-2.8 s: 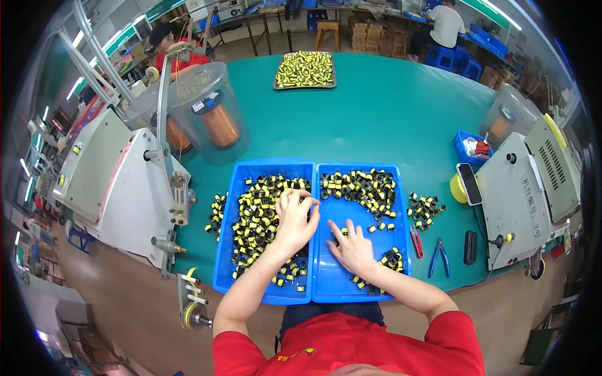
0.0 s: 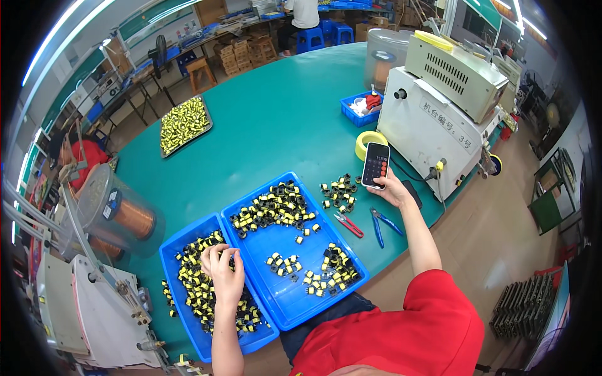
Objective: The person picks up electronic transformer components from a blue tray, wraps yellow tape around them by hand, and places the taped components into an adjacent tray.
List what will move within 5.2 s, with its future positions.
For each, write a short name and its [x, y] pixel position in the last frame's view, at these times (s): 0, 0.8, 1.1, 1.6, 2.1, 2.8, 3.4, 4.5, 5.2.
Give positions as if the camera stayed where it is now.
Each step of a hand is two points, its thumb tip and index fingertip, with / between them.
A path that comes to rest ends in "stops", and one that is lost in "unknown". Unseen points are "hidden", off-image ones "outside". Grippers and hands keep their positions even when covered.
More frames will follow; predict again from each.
smartphone with white case: [375, 165] [379, 165] [378, 163] [380, 163] [381, 164] [380, 153] [375, 147] [381, 152] [379, 151]
right hand: [375, 183]/[377, 162] [377, 177]/[381, 163] [378, 174]/[379, 161] [376, 162]/[380, 164] [377, 162]/[382, 165] [392, 143]/[391, 148] [371, 162]/[378, 136] [397, 141]/[400, 143] [396, 148]/[401, 149]

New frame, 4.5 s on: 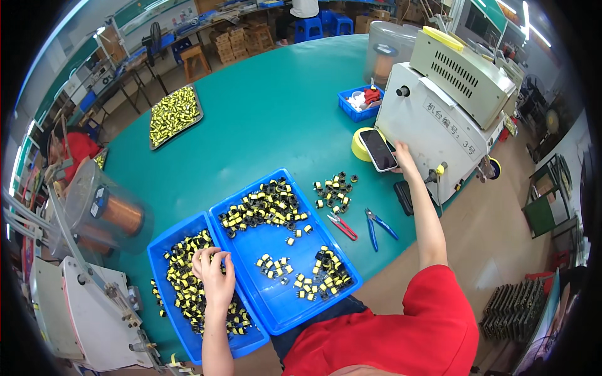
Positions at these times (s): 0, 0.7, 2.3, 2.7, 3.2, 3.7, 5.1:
handful of yellow and black transformer components: [275, 268] [275, 268] [275, 268] [275, 268] [275, 268] [275, 268] [266, 258]
right hand: [395, 139]/[398, 141] [394, 145]/[399, 147] [363, 150]/[381, 133] [362, 150]/[379, 133] [366, 149]/[379, 124] [364, 143]/[376, 117] [261, 268]/[259, 250]

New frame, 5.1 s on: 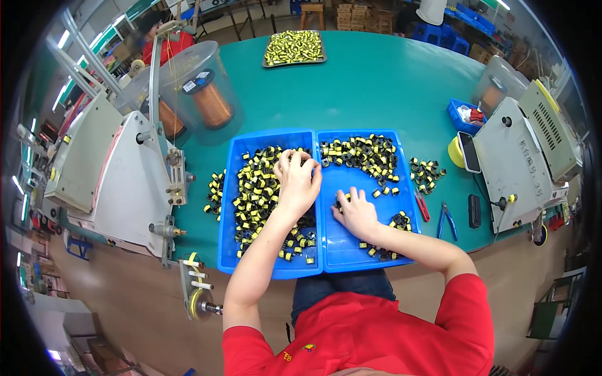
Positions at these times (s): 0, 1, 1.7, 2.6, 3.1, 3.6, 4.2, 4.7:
handful of yellow and black transformer components: [346, 199] [358, 193] [360, 193] [359, 199] [362, 195] [363, 195] [358, 204] [358, 201]
left hand: [318, 170]/[315, 167] [332, 178]/[331, 169] [333, 177]/[333, 167] [343, 191]/[343, 174] [338, 178]/[339, 174] [334, 174]/[341, 174] [324, 165]/[340, 177] [318, 161]/[331, 174]
right hand: [334, 208]/[340, 191] [364, 168]/[336, 171] [363, 169]/[344, 177] [357, 177]/[340, 188] [367, 171]/[344, 175] [369, 170]/[350, 179] [355, 180]/[341, 194] [357, 177]/[340, 187]

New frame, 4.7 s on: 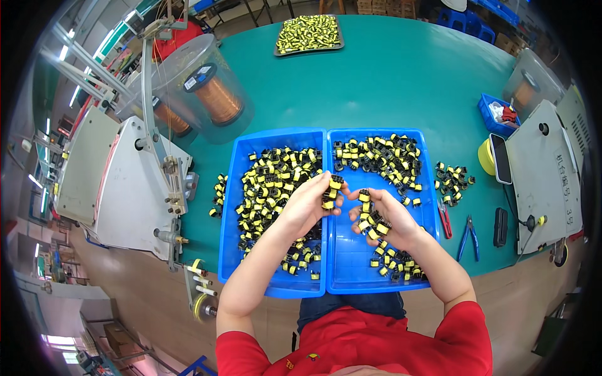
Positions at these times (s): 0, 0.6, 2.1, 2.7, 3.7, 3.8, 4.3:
handful of yellow and black transformer components: [372, 218] [372, 225] [373, 211] [373, 205] [374, 206] [373, 206] [376, 211]
left hand: [327, 170]/[343, 184] [358, 198]/[359, 191] [350, 193]/[347, 195] [341, 185]/[351, 188] [360, 200]/[364, 197] [356, 194]/[365, 195] [355, 191]/[361, 191]
right hand: [373, 188]/[354, 199] [371, 191]/[349, 201] [372, 193]/[359, 196] [378, 183]/[360, 193] [393, 176]/[361, 191] [391, 174]/[357, 189] [377, 183]/[358, 175]

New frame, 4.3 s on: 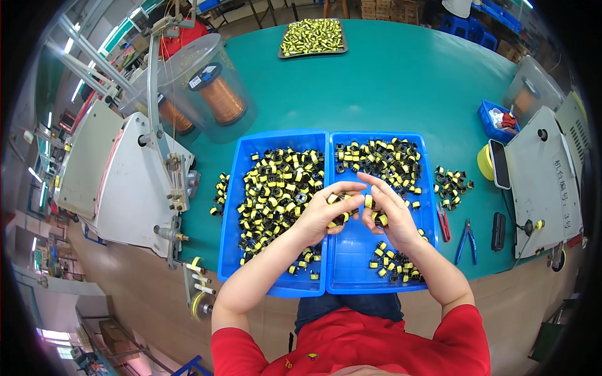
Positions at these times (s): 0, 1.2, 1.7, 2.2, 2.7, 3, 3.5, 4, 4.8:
handful of yellow and black transformer components: [376, 212] [365, 212] [360, 212] [349, 199] [353, 205] [355, 198] [339, 202] hidden hidden
handful of yellow and black transformer components: [391, 262] [391, 262] [391, 262] [391, 262] [391, 262] [391, 262] [391, 262] [391, 262] [393, 250]
left hand: [357, 192]/[362, 192] [305, 244]/[315, 229] [350, 211]/[352, 200] [343, 194]/[350, 184] [363, 216]/[366, 194] [352, 201]/[360, 188] [338, 195]/[354, 191] [321, 233]/[335, 230] [334, 227]/[348, 217]
right hand: [378, 184]/[359, 177] [365, 199]/[350, 202] [362, 200]/[353, 189] [371, 189]/[361, 184] [378, 186]/[359, 177] [376, 190]/[362, 175] [379, 183]/[365, 178] [381, 272]/[364, 257] [394, 267]/[374, 246]

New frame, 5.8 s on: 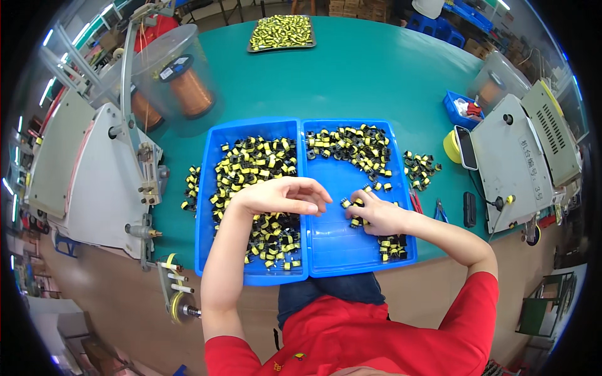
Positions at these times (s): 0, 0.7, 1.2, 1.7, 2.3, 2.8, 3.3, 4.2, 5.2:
handful of yellow and black transformer components: [358, 210] [360, 204] [345, 207] [340, 192] [347, 186] [344, 183] [336, 185] [344, 192] [348, 189]
left hand: [315, 211]/[329, 202] [303, 160]/[309, 161] unknown
right hand: [366, 227]/[351, 214] [340, 216]/[352, 190] [329, 221]/[332, 200] [328, 200]/[334, 187] [338, 155]/[326, 171] [332, 168]/[333, 165] [324, 188]/[326, 176] [341, 163]/[330, 165] [354, 162]/[330, 157]

